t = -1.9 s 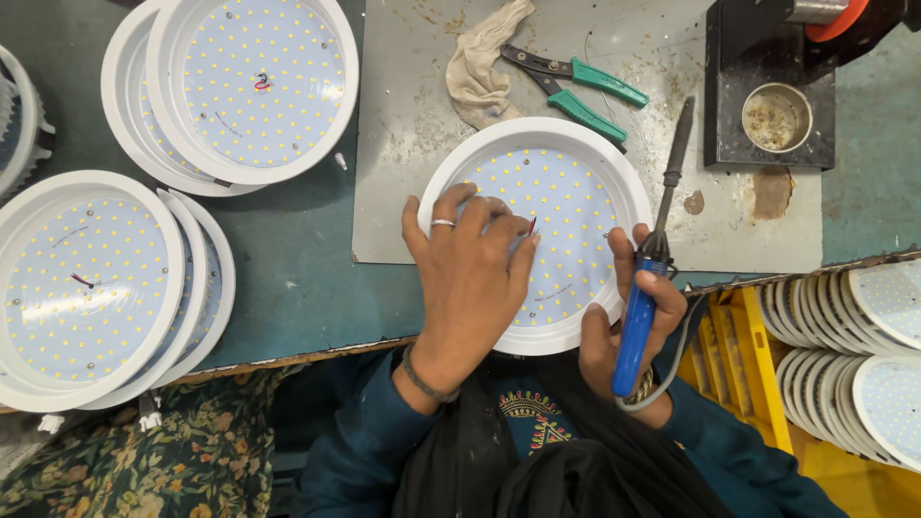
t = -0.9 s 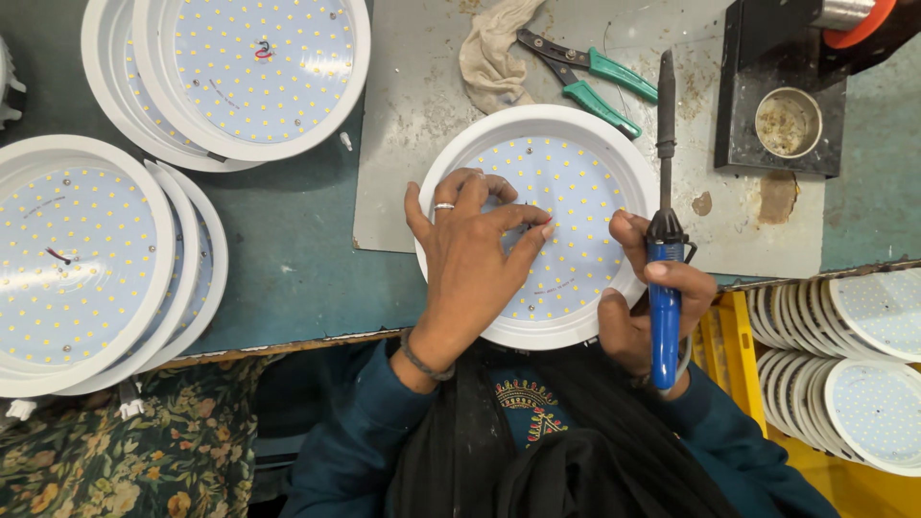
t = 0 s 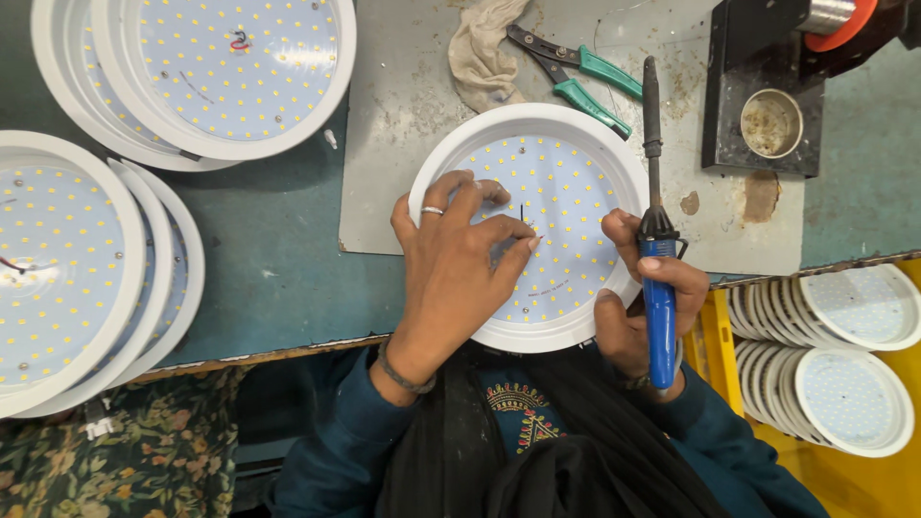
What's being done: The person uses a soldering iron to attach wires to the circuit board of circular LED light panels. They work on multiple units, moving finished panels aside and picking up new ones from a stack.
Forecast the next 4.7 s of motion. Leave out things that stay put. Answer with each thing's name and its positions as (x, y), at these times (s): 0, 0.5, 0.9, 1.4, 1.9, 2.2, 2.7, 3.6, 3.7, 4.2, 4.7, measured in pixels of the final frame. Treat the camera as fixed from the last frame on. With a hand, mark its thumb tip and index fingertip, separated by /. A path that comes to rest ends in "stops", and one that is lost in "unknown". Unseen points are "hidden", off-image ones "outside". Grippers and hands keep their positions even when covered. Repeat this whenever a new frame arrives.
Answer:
blue-handled soldering iron: (656, 233) (696, 231) (668, 250) (738, 272) (866, 221) (831, 225) (722, 256) (691, 256) (684, 256) (670, 258) (693, 272)
left hand: (532, 247)/(526, 236) (522, 240)/(515, 237) (533, 249)/(533, 242) (522, 246)/(516, 242) (511, 253)/(514, 250) (513, 252)/(509, 249) (521, 252)/(505, 253) stops
right hand: (611, 292)/(648, 268) (625, 287)/(683, 265) (616, 289)/(662, 281) (651, 299)/(723, 311) (772, 266)/(851, 258) (811, 302)/(883, 235) (776, 251)/(786, 239) (718, 249)/(712, 239) (717, 248)/(713, 240) (704, 248)/(700, 237) (733, 261)/(722, 252)

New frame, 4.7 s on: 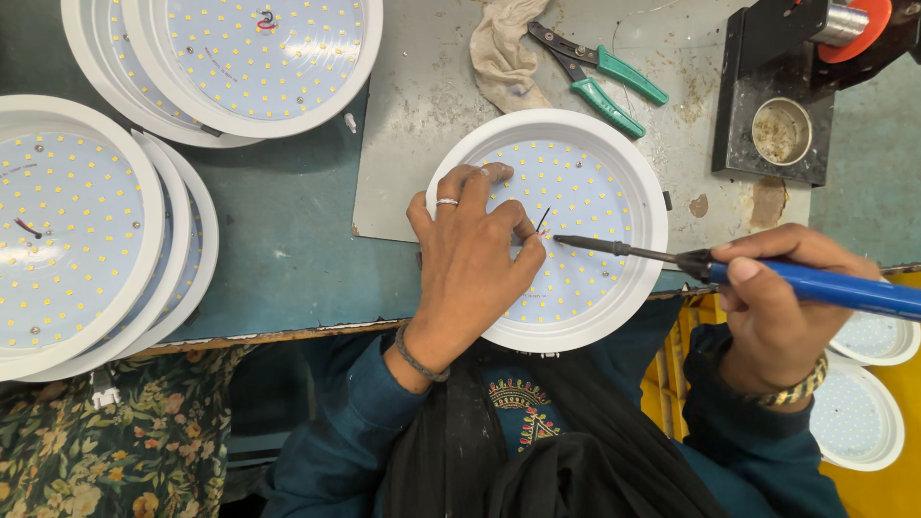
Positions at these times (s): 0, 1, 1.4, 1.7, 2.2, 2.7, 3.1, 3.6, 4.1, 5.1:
blue-handled soldering iron: (705, 265) (711, 251) (655, 251) (774, 160) (672, 211) (668, 237) (633, 247) (639, 258) (651, 259) (699, 315)
round white LED panel: (547, 230) (547, 230) (531, 227) (487, 245) (520, 194) (515, 239) (495, 268) (505, 264) (501, 264) (485, 281)
left hand: (534, 243)/(521, 241) (532, 244)/(521, 241) (477, 319)/(457, 286) (524, 365)/(503, 360) (590, 141)/(567, 127) (472, 269)/(495, 255) (483, 306)/(495, 292) (502, 282)/(489, 277) (494, 286)/(484, 286) (481, 298)/(476, 297)
right hand: (746, 255)/(735, 247) (761, 266)/(748, 254) (615, 291)/(641, 276) (724, 216)/(768, 171) (600, 271)/(671, 226) (601, 284)/(648, 277) (592, 306)/(624, 285) (600, 312)/(632, 289) (597, 308)/(640, 295) (742, 319)/(737, 300)

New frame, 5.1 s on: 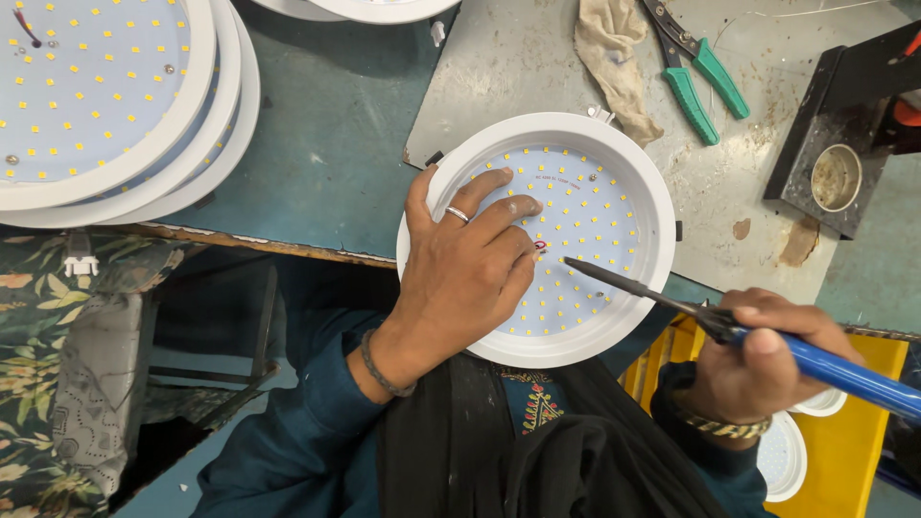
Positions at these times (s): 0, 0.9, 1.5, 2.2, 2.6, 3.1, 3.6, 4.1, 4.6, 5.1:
blue-handled soldering iron: (722, 325) (714, 326) (687, 321) (683, 312) (683, 269) (631, 215) (679, 214) (693, 233) (691, 201) (684, 201)
round white LED panel: (538, 240) (538, 240) (538, 240) (546, 250) (519, 177) outside stops
round white LED panel: (520, 262) (520, 262) (520, 262) (520, 262) (520, 262) (507, 249) (524, 247) (559, 192) (552, 203) (548, 199)
left hand: (530, 256)/(523, 253) (527, 256)/(518, 255) (528, 257)/(518, 251) (489, 227)/(485, 198) (417, 113)/(393, 49) outside (480, 276)/(483, 249) (519, 149)/(539, 130) (536, 230)/(540, 201) (546, 222)/(540, 216)
right hand: (769, 336)/(760, 318) (740, 330)/(752, 315) (718, 327)/(728, 309) (696, 378)/(713, 322) (649, 340)/(699, 289) (589, 260)/(614, 225) (614, 261)/(669, 227) (597, 271)/(692, 239) (620, 258)/(682, 214) (620, 257)/(676, 211)

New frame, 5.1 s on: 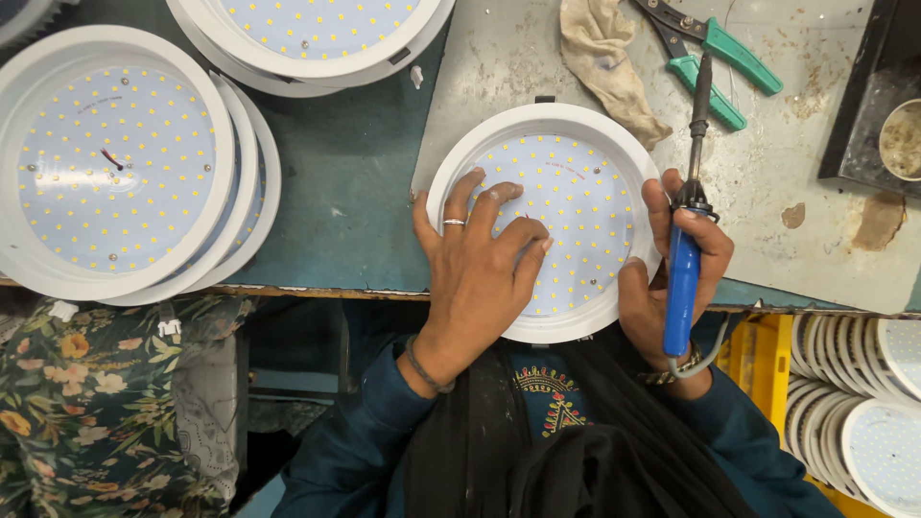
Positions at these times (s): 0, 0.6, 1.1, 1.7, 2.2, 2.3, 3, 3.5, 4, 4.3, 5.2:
blue-handled soldering iron: (691, 204) (695, 208) (789, 251) (689, 277) (701, 280) (695, 280) (704, 281) outside outside outside (732, 272)
right hand: (637, 266)/(678, 218) (643, 269)/(681, 224) (807, 324)/(850, 265) (723, 280)/(722, 269) (739, 287)/(733, 269) (732, 283)/(725, 270) (749, 289)/(743, 275) outside outside outside (790, 270)/(783, 259)

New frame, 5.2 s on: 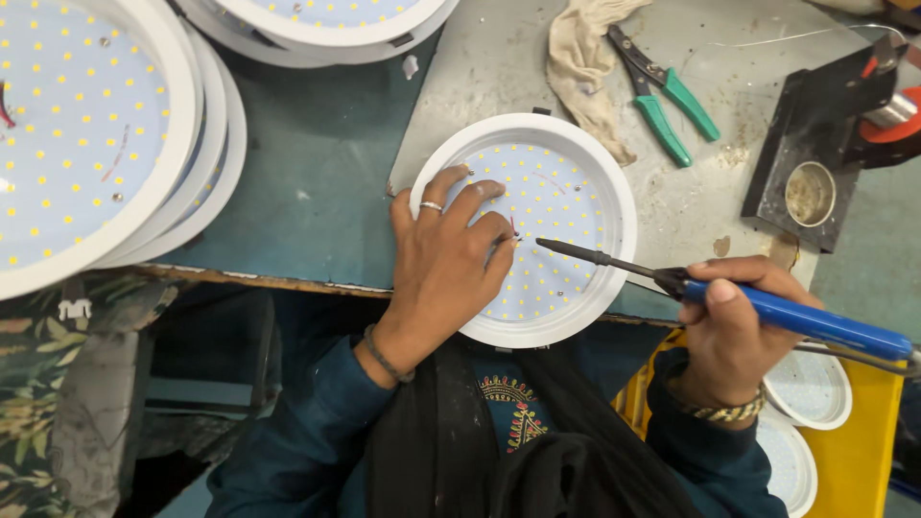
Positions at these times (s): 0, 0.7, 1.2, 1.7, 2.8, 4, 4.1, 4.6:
blue-handled soldering iron: (679, 283) (674, 275) (662, 271) (676, 273) (707, 209) (654, 223) (728, 222) outside
round white LED panel: (522, 230) (522, 230) (522, 230) (522, 230) (498, 202) (509, 206) (514, 213) (528, 220)
thin silver solder wire: (792, 37) (792, 37) (792, 37) (792, 37) (792, 37) (792, 37) (792, 37) (883, 16)
left hand: (507, 243)/(502, 237) (510, 239)/(503, 234) (508, 239)/(504, 233) (510, 240)/(505, 232) (415, 166)/(431, 104) (502, 214)/(503, 207) (510, 222)/(515, 215) (537, 236)/(530, 231)
right hand: (728, 284)/(720, 276) (720, 273)/(711, 268) (704, 268)/(689, 265) (723, 273)/(720, 267) (706, 273)/(730, 215) (593, 273)/(646, 240) (640, 254)/(711, 228) (788, 67)/outside

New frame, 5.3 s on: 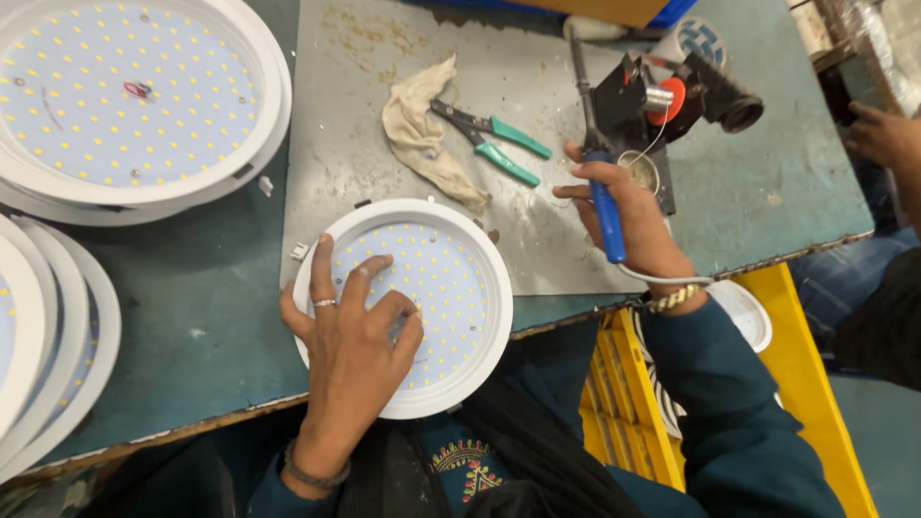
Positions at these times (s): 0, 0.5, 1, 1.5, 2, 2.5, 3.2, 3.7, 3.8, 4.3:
blue-handled soldering iron: (596, 150) (578, 162) (538, 162) (577, 235) (610, 242) (612, 231) (609, 228) (677, 239) (673, 237) (667, 238)
thin silver solder wire: (643, 151) (640, 150) (640, 151) (637, 169) stops
left hand: (413, 316)/(404, 318) (419, 321)/(408, 321) (418, 323)/(407, 320) (414, 324)/(404, 323) (416, 326)/(403, 324) (416, 328)/(404, 326) (414, 331)/(403, 331) (412, 339)/(410, 333) stops
right hand: (582, 203)/(582, 170) (571, 212)/(566, 185) (544, 223)/(521, 188) (559, 288)/(560, 252) (562, 278)/(593, 255) (571, 273)/(590, 245) (593, 258)/(594, 239) (708, 227)/(695, 230) (704, 224)/(689, 227) (701, 224)/(691, 225)

